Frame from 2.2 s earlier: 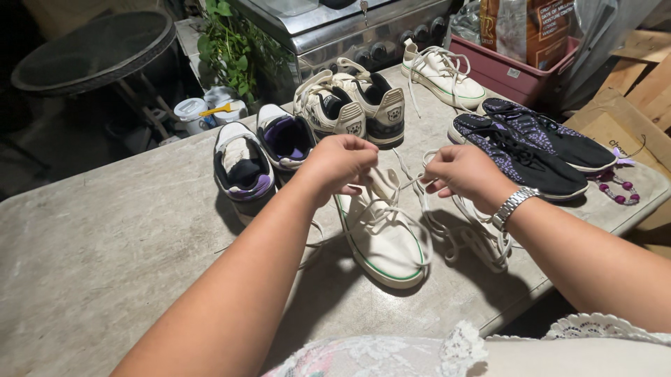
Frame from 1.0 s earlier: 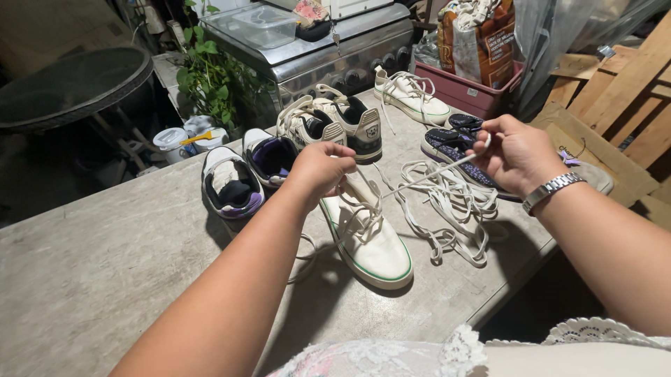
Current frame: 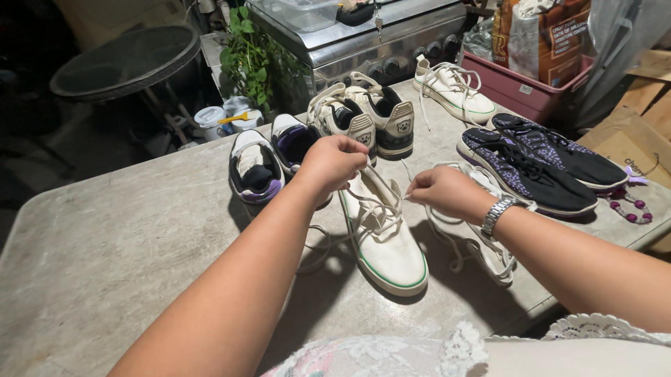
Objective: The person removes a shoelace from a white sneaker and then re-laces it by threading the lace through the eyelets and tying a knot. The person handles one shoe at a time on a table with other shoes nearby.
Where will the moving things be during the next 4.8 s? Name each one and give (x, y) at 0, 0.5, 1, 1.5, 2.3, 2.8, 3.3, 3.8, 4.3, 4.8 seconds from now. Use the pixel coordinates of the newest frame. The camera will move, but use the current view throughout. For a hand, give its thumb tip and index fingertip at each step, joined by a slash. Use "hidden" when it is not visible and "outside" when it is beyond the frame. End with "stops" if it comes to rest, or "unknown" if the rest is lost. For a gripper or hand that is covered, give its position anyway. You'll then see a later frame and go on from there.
white shoelace: (390, 207) (408, 201) (411, 197) (390, 215) (407, 200) (411, 197) (406, 198) (391, 205) (382, 207) (363, 196)
left hand: (365, 161)/(366, 155) (393, 176)/(393, 170) (401, 182)/(399, 179) (383, 188)/(387, 172) (393, 202)/(393, 183) (391, 215)/(393, 193) (371, 208)/(367, 201) (357, 204)/(353, 203) (341, 165)/(340, 159) (337, 162)/(339, 152)
right hand: (410, 196)/(412, 199) (455, 178)/(455, 189) (491, 165)/(492, 177) (413, 207)/(404, 182) (426, 201)/(430, 200) (461, 182)/(466, 185) (477, 171)/(479, 176) (465, 192)/(468, 186) (409, 176)/(406, 170) (345, 160)/(340, 157)

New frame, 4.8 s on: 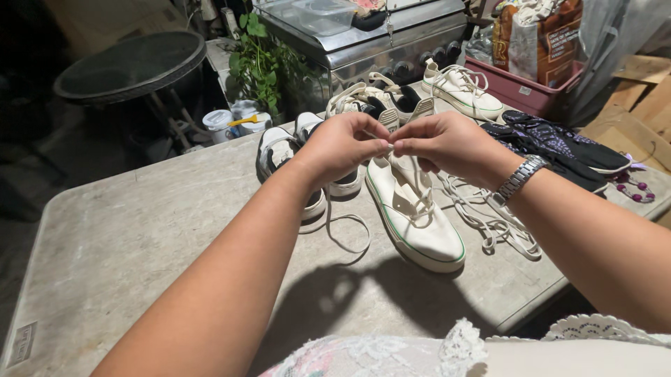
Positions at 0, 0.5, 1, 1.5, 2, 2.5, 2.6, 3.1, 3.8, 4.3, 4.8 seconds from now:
white shoelace: (411, 180) (422, 174) (424, 193) (440, 177) (433, 191) (438, 180) (435, 179) (429, 187) (427, 195) (420, 206) (413, 206)
left hand: (386, 150)/(384, 141) (362, 153)/(361, 153) (413, 160)/(409, 155) (412, 157)/(407, 156) (417, 162)/(411, 159) (414, 161)/(408, 159) (405, 160)/(399, 159) (393, 168)/(384, 165) (420, 175)/(405, 182) (408, 197)/(384, 203) (394, 198)/(388, 210)
right hand: (397, 146)/(387, 145) (474, 143)/(468, 146) (426, 166)/(412, 162) (484, 152)/(474, 158) (474, 169)/(462, 157) (455, 163)/(451, 171) (463, 160)/(460, 170) (476, 178)/(468, 164) (434, 184)/(431, 183) (428, 197)/(427, 194) (419, 200)/(420, 198)

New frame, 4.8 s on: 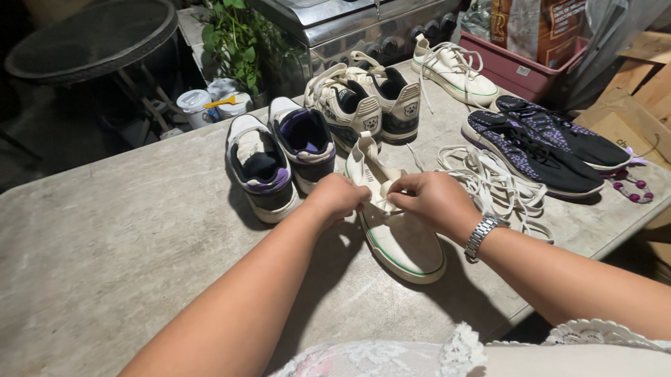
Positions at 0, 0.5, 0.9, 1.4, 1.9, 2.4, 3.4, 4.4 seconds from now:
white shoelace: (386, 205) (379, 203) (385, 203) (391, 193) (384, 197) (380, 197) (401, 199) (371, 202)
left hand: (368, 196)/(360, 208) (372, 192)/(367, 198) (363, 204)/(362, 203) (351, 183)/(350, 190) (308, 159)/(318, 167) (282, 187)/(280, 202) (385, 211)/(378, 207) (309, 208)/(298, 212)
right hand: (392, 200)/(394, 197) (381, 202)/(381, 203) (394, 203)/(395, 197) (418, 189)/(422, 180) (417, 173)/(424, 167) (406, 174)/(414, 168) (453, 188)/(457, 187) (389, 198)/(389, 190)

